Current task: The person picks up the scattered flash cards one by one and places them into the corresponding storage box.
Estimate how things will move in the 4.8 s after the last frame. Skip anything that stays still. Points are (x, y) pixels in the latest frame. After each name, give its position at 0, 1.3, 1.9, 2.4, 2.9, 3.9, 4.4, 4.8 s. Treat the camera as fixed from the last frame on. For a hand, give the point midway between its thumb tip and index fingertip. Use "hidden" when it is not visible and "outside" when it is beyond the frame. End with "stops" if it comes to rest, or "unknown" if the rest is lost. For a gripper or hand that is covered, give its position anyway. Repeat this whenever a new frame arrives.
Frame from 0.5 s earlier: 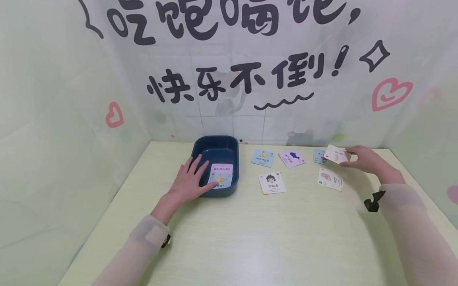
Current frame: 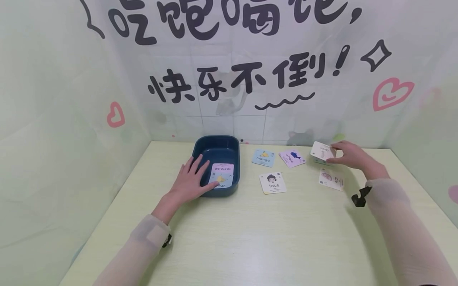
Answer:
white arm flash card: (322, 152) (300, 151) (287, 150) (268, 154) (246, 159) (223, 180) stops
right hand: (321, 155) (299, 153) (287, 151) (268, 155) (245, 159) (229, 167) (236, 168) (245, 171)

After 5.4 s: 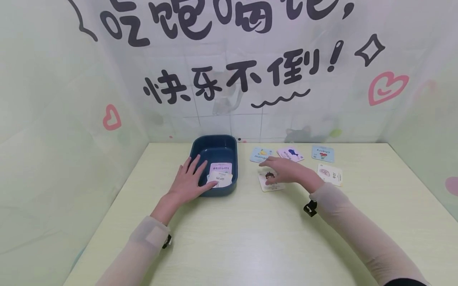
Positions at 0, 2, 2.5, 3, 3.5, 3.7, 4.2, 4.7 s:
white face flash card: (271, 181) (265, 174) (258, 167) (248, 164) (238, 165) (235, 165) (228, 167) (227, 171)
right hand: (256, 175) (262, 173) (255, 167) (245, 165) (236, 165) (232, 166) (226, 167) (223, 168)

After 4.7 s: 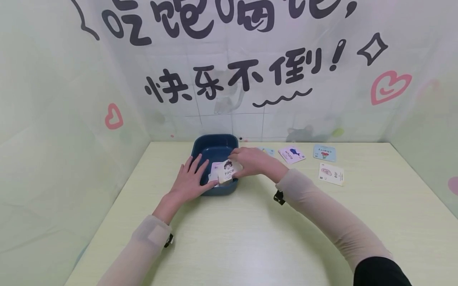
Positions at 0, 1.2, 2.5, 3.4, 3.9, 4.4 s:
white face flash card: (228, 170) (221, 176) stops
right hand: (224, 167) (250, 163) (309, 166) (327, 175) (326, 176) (329, 171)

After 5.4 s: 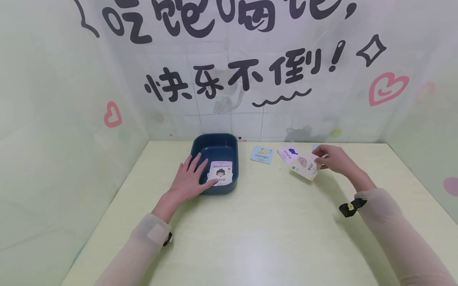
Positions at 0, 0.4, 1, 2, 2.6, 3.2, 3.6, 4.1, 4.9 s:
white ear flash card: (306, 165) (289, 161) (264, 152) (231, 155) (229, 166) (219, 176) stops
right hand: (307, 159) (290, 154) (265, 146) (233, 148) (228, 154) (245, 150) (269, 149) (292, 146) (315, 147)

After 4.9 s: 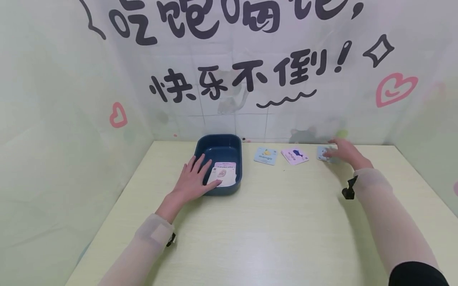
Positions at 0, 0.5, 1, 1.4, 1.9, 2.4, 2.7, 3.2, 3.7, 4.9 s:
blue cherry flash card: (327, 154) (327, 155) (326, 155) (323, 151) (308, 147) (297, 147) (290, 148) (270, 150) (250, 154) (227, 171)
right hand: (319, 149) (323, 155) (322, 154) (316, 152) (303, 149) (292, 148) (284, 149) (266, 151) (246, 156) (222, 170)

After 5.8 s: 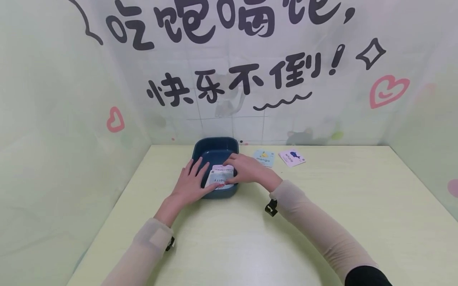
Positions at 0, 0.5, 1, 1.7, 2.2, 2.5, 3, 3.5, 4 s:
blue mango flash card: (264, 158) (264, 158) (264, 158) (263, 158) (263, 158) (262, 159) (262, 159) (259, 155) (254, 154)
right hand: (219, 174) (228, 167) (244, 161) (257, 158) (262, 159) (262, 160) (263, 159) (259, 156) (255, 154)

